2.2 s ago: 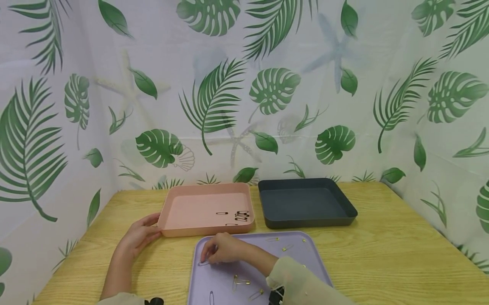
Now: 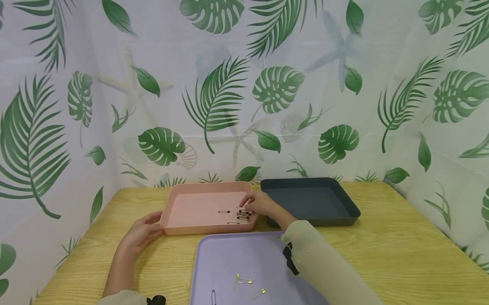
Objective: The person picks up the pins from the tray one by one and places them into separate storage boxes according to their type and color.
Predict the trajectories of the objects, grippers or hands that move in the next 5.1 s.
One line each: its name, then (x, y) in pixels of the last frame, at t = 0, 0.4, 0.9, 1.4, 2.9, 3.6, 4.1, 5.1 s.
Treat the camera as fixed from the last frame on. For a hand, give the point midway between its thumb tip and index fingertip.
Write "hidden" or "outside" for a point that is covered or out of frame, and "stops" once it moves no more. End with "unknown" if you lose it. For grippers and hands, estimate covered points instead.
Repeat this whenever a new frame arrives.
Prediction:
black safety pin: (214, 297) (214, 297) (214, 297) (214, 297) (214, 297) (210, 300) (207, 299) (210, 285)
right hand: (251, 203) (251, 203) (252, 203) (251, 203) (218, 273) (222, 283) (221, 285) (222, 274)

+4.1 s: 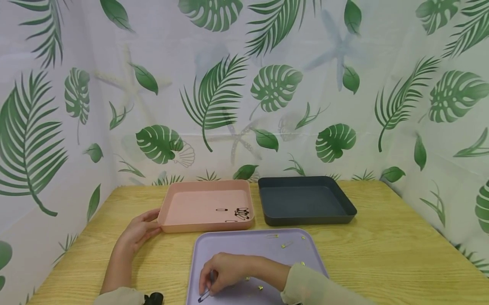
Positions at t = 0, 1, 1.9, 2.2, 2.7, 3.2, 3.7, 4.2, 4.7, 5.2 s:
black safety pin: (205, 297) (207, 283) (224, 237) (226, 223) (235, 206) (239, 205) (241, 206) (241, 210) hidden hidden
left hand: (175, 211) (175, 211) (175, 211) (175, 211) (175, 211) (175, 211) (175, 211) (176, 211) (174, 209) (181, 195)
right hand: (218, 282) (220, 271) (234, 229) (236, 217) (243, 202) (248, 200) (248, 200) (249, 200) (259, 195) (299, 190)

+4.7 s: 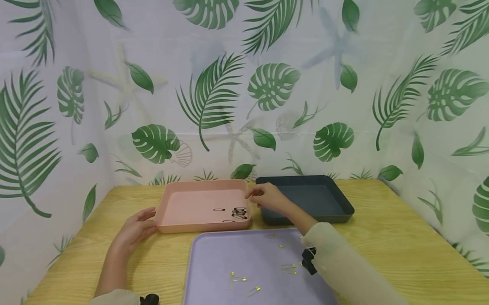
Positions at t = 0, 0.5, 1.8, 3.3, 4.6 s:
gold safety pin: (231, 278) (231, 278) (231, 278) (228, 275) (235, 235)
left hand: (171, 209) (177, 195) (238, 256) (235, 264) (243, 226)
right hand: (256, 194) (296, 189) (350, 201) stops

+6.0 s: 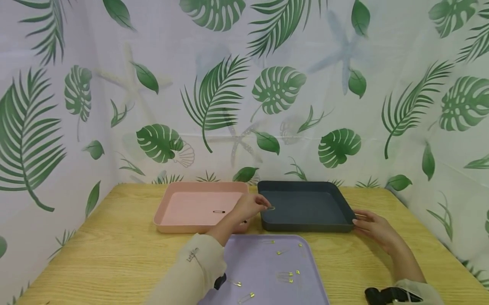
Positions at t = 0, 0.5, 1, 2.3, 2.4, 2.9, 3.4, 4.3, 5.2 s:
gold safety pin: (270, 208) (280, 204) (281, 203) (278, 217) stops
left hand: (274, 202) (281, 198) (283, 198) (284, 199) (284, 199) (276, 210) (255, 238) (242, 268) (243, 265)

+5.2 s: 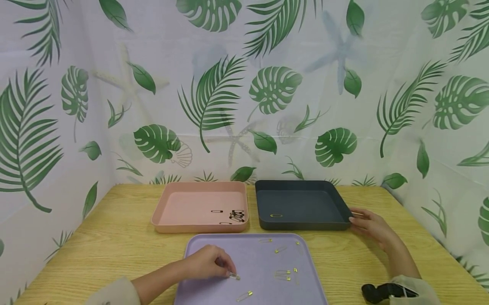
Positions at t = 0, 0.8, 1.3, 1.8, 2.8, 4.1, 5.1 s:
gold safety pin: (234, 276) (243, 257) (252, 244) (263, 225) (275, 206) (280, 205) (274, 210)
left hand: (241, 264) (249, 246) (255, 234) (265, 218) (278, 202) (283, 200) (282, 200)

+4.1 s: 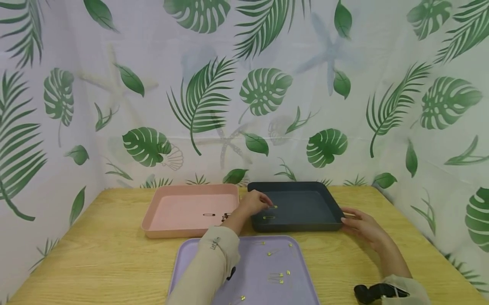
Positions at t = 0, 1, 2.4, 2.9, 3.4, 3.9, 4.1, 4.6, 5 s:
gold safety pin: (238, 301) (238, 301) (238, 301) (238, 301) (238, 301) (239, 300) (239, 299) (240, 294) (243, 275)
left hand: (276, 202) (275, 202) (260, 225) (252, 256) (244, 285) (244, 288) (244, 288) (244, 281) (248, 264)

